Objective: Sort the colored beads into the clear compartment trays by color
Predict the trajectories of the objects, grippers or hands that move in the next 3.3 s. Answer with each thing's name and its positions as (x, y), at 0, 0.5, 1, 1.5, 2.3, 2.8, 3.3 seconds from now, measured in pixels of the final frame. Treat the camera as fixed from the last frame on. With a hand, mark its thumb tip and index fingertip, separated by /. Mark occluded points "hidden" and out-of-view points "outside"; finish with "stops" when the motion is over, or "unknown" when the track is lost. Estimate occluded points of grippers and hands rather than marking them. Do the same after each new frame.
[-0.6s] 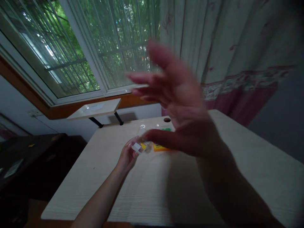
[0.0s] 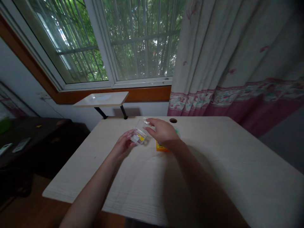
small clear plastic box: (140, 137) (118, 133) (114, 134) (116, 133) (121, 134) (108, 127) (106, 133)
clear hinged plastic box: (176, 132) (176, 132) (176, 132) (176, 132) (176, 132) (176, 132) (170, 134)
yellow beads: (142, 138) (118, 133) (113, 138) (116, 138) (121, 139) stops
left hand: (132, 135)/(134, 130) (115, 131)/(114, 130) (114, 134)/(111, 131) (117, 137)/(114, 130) (122, 141)/(120, 131) (109, 132)/(104, 129) (111, 137)/(105, 138)
right hand: (147, 127)/(147, 121) (166, 127)/(164, 122) (177, 127)/(172, 120) (181, 127)/(175, 120) (180, 128)/(175, 120) (182, 128)/(177, 120) (171, 141)/(166, 126)

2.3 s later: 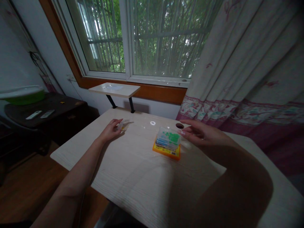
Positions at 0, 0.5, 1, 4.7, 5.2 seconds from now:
small clear plastic box: (123, 125) (114, 116) (111, 120) stops
clear hinged plastic box: (169, 136) (169, 136) (168, 135) (128, 145) (130, 143)
green beads: (173, 137) (173, 137) (173, 137) (139, 143) (140, 143)
left hand: (122, 131)/(123, 121) (113, 120)/(110, 116) (114, 125)/(109, 124) unknown
right hand: (180, 132)/(178, 122) (182, 132)/(180, 123) (169, 144)/(168, 127) (140, 150)/(139, 130) (140, 150)/(139, 130)

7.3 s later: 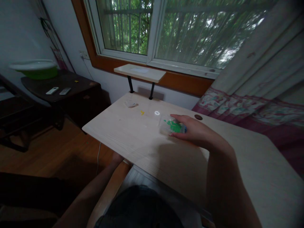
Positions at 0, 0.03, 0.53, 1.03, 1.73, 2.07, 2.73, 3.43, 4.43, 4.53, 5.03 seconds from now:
clear hinged plastic box: (171, 126) (171, 126) (161, 128) (159, 127) (169, 117) (161, 120) (156, 117) (156, 118) (157, 116) (157, 117) (160, 120)
green beads: (175, 127) (174, 126) (165, 129) (162, 128) (173, 119) (166, 124) hidden hidden hidden hidden (162, 122)
right hand: (171, 133)/(169, 116) (171, 134)/(169, 116) (164, 137)/(160, 118) (160, 136)/(157, 122) (170, 125)/(169, 113) (164, 123)/(161, 119) (161, 120)/(159, 118) (160, 122)/(158, 119) (160, 120)/(158, 116) (161, 120)/(159, 118) (164, 117)/(161, 117)

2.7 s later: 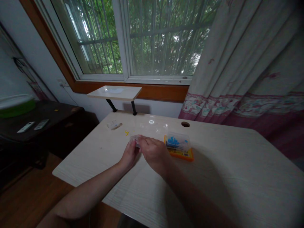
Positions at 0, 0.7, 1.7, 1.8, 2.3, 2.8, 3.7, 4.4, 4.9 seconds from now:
clear hinged plastic box: (136, 140) (136, 141) (137, 139) (138, 140) (141, 142) (143, 143) (143, 143) (129, 133) (121, 128)
green beads: hidden hidden hidden hidden (143, 144) (145, 145) (142, 147) (130, 139) (123, 135)
left hand: (134, 140)/(141, 138) (135, 139)/(142, 137) (137, 138)/(140, 134) (136, 138)/(141, 136) (137, 140)/(140, 137) (132, 135)/(141, 131) (134, 132)/(144, 133) unknown
right hand: (141, 144)/(138, 141) (141, 146)/(138, 142) (141, 143)/(138, 138) (141, 143)/(140, 139) (144, 139)/(142, 138) (156, 128)/(152, 129) (159, 130)/(158, 130) (152, 131)/(154, 128) (153, 131)/(154, 129)

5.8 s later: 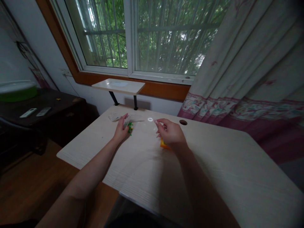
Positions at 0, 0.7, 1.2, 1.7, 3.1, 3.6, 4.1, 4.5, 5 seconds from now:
clear hinged plastic box: (128, 120) (117, 115) (98, 123) (99, 124) (102, 126) stops
clear hinged plastic box: (178, 136) (178, 136) (178, 136) (174, 137) (148, 134) (142, 133) (140, 133) (146, 134) (138, 131)
blue beads: (182, 137) (182, 137) (182, 137) (182, 137) (144, 137) (141, 135) (142, 134) (148, 137) (140, 134)
left hand: (129, 128)/(128, 115) (117, 118)/(112, 111) (94, 122)/(89, 119) (99, 125)/(91, 119) (145, 144)/(145, 130) (144, 137)/(140, 132) (143, 135)/(140, 134) (139, 136)/(143, 129) (130, 123)/(142, 124)
right hand: (156, 122)/(155, 122) (158, 122)/(157, 121) (174, 116)/(173, 116) (178, 134)/(176, 125) (151, 143)/(148, 129) (148, 140)/(144, 133) (146, 138)/(144, 131) (154, 129)/(150, 125) (156, 125)/(154, 121)

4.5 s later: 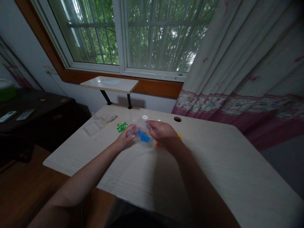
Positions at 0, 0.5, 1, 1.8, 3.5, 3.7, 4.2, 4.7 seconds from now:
clear hinged plastic box: (142, 135) (133, 132) (127, 128) (120, 121) (123, 120) (117, 116) (109, 116) (122, 107)
blue beads: (144, 137) (135, 134) (129, 129) (120, 126) (123, 128) stops
left hand: (134, 136)/(138, 128) (124, 124)/(137, 123) (120, 119)/(129, 118) (119, 120)/(115, 114) (125, 126)/(121, 113) (120, 120)/(111, 109) (108, 114)/(106, 111) (130, 112)/(118, 102)
right hand: (150, 128)/(145, 124) (151, 124)/(149, 120) (150, 124)/(152, 118) (175, 114)/(177, 106) (186, 113)/(187, 106) (186, 114)/(187, 106) (186, 113)/(186, 106) (183, 114)/(183, 108)

